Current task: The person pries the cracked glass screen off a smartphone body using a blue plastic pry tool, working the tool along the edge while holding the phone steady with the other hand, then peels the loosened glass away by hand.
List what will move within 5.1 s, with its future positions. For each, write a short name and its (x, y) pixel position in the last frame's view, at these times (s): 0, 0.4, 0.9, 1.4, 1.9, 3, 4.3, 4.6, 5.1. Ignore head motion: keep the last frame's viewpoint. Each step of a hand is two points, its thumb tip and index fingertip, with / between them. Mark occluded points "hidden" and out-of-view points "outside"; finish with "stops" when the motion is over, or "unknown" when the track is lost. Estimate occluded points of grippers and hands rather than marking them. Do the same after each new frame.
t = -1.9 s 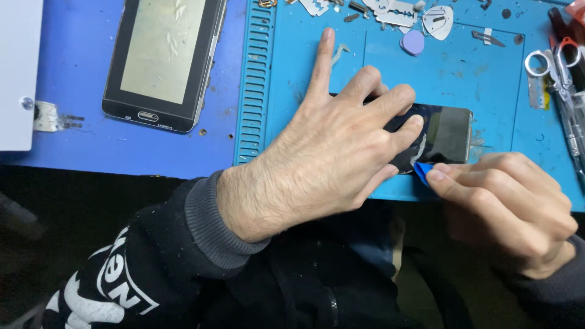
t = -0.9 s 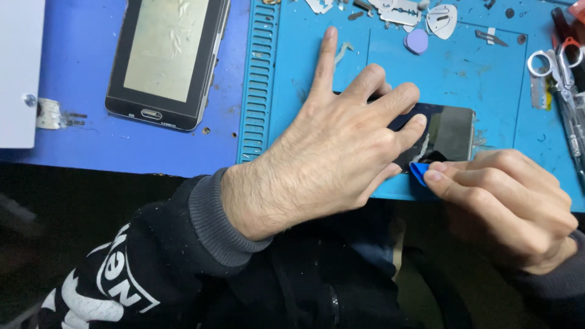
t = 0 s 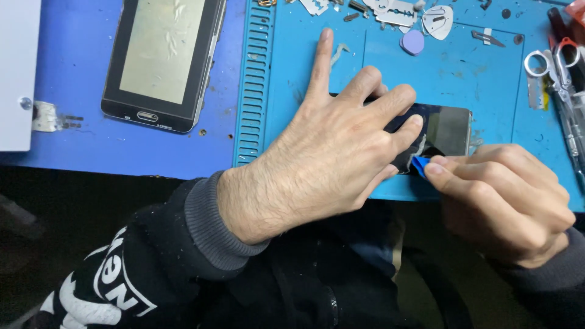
blue plastic pry tool: (420, 164) (430, 161) (425, 159) (435, 159) (436, 161) (428, 157) (435, 169) (435, 175) (444, 176)
cracked black phone screen: (430, 135) (432, 135) (431, 134) (432, 135) (431, 135) (432, 136) (408, 132) (398, 131) (396, 130)
long wavy strip of adhesive: (339, 51) (339, 51) (339, 51) (339, 51) (339, 51) (339, 51) (339, 51) (339, 51) (291, 39)
left hand: (395, 165)/(407, 123) (396, 164)/(408, 121) (396, 166)/(407, 122) (394, 165)/(409, 121) (396, 165)/(408, 123) (394, 164)/(407, 122) (361, 147)/(360, 78) (311, 97)/(361, 57) (283, 56)/(293, 62)
right hand: (445, 178)/(437, 168) (454, 170)/(447, 167) (448, 176)/(443, 164) (453, 169)/(445, 163) (457, 169)/(447, 167) (455, 164)/(449, 165) (447, 185)/(444, 173) (444, 181)/(454, 173) (450, 184)/(468, 156)

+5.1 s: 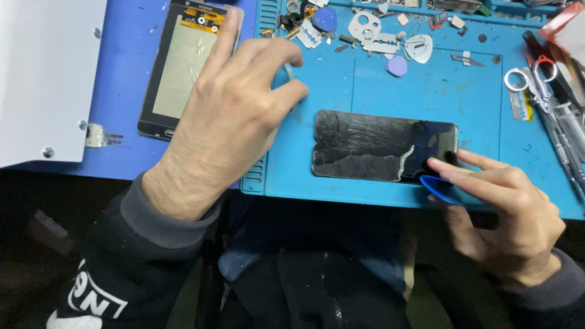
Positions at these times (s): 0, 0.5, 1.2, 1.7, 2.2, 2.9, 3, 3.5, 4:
blue plastic pry tool: (441, 189) (459, 179) (461, 181) (460, 178) (459, 179) (487, 174) (489, 174) (467, 176) (437, 187)
cracked black phone screen: (385, 147) (387, 148) (386, 146) (385, 145) (388, 145) (405, 141) (406, 142) (412, 143) (407, 143)
long wavy strip of adhesive: (290, 73) (321, 101) (324, 76) (330, 62) (322, 58) stops
left hand: (283, 88)/(291, 93) (318, 108)/(335, 96) (292, 58)/(301, 68) (303, 71)/(326, 54) (335, 165)/(332, 114) (341, 144)/(347, 137) (350, 152)/(349, 143) (349, 173)/(377, 121) (356, 169)/(393, 153)
right hand: (447, 197)/(460, 169) (460, 180)/(488, 165) (457, 185)/(489, 165) (455, 184)/(489, 164) (463, 186)/(488, 163) (484, 183)/(526, 162) (485, 184)/(524, 161) (472, 180)/(487, 165) (459, 202)/(443, 181)

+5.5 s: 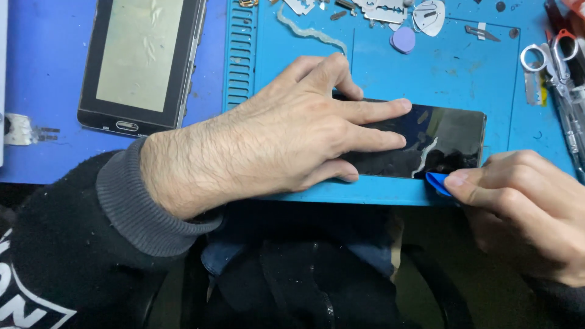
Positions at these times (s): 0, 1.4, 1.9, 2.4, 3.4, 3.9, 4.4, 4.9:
blue plastic pry tool: (439, 183) (427, 180) (425, 175) (435, 174) (429, 170) (437, 169) (453, 168) (454, 154)
right hand: (454, 216)/(446, 184) (450, 210)/(440, 183) (448, 184)/(442, 178) (454, 197)/(445, 178) (447, 195)/(444, 175) (459, 182)/(457, 173) (475, 175)/(477, 164) (471, 160)/(482, 148)

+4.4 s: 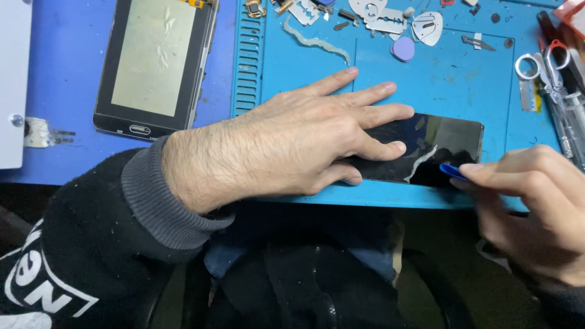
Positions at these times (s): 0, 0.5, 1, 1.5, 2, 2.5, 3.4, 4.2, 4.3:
blue plastic pry tool: (452, 172) (453, 159) (426, 167) (431, 176) (465, 159) (439, 165) (426, 163) (514, 119) (514, 119)
right hand: (473, 178)/(476, 168) (469, 164)/(480, 152) (450, 171)/(441, 165) (451, 180)/(448, 182) (466, 166)/(491, 157) (467, 177)/(459, 167) (454, 172)/(446, 167) (480, 154)/(477, 127) (463, 153)/(447, 130)

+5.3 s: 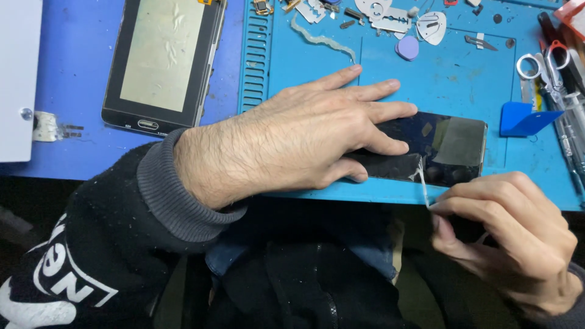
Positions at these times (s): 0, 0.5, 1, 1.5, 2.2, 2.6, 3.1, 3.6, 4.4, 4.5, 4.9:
clear adhesive film with rolled edge: (424, 183) (428, 167) (420, 173) (424, 177) (424, 180) (432, 178) (425, 177) (427, 171) (424, 176) (420, 174) (409, 170)
left hand: (352, 179)/(395, 150) (354, 178)/(396, 151) (355, 179)/(398, 154) (354, 178)/(396, 155) (355, 176)/(397, 153) (357, 177)/(397, 153) (359, 179)/(397, 157) (360, 182)/(400, 158) (358, 183)/(396, 160) (357, 183)/(396, 161) (357, 181)/(389, 162)
right hand: (436, 216)/(441, 204) (459, 198)/(503, 141) (433, 174)/(438, 171) (437, 198)/(437, 186) (442, 210)/(445, 205) (457, 191)/(468, 193) (436, 196)/(449, 186) (454, 212)/(456, 198) (456, 184)/(466, 154) (456, 199)/(437, 174) (450, 184)/(418, 173)

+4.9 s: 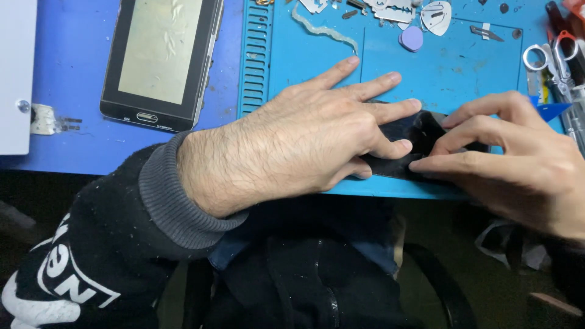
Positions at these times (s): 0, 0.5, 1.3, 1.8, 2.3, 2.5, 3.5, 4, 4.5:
cracked black phone screen: (419, 144) (420, 143) (424, 146) (426, 145) (426, 142) (427, 140) (426, 134) stops
clear adhesive film with rolled edge: (413, 165) (423, 167) (434, 166) (424, 170) (427, 165) (422, 164) (420, 155) stops
left hand: (359, 177)/(393, 157) (357, 179)/(397, 156) (360, 177)/(395, 156) (363, 176)/(398, 157) (365, 169)/(401, 150) (363, 164)/(404, 145) (379, 159)/(391, 140) (381, 162)/(403, 138) (382, 161)/(399, 140)
right hand: (454, 179)/(422, 169) (440, 165)/(436, 162) (450, 193)/(457, 140) (454, 169)/(444, 159) (455, 187)/(439, 156) (459, 199)/(435, 165) (443, 175)/(439, 167) (459, 197)/(430, 174) (463, 194)/(432, 167)

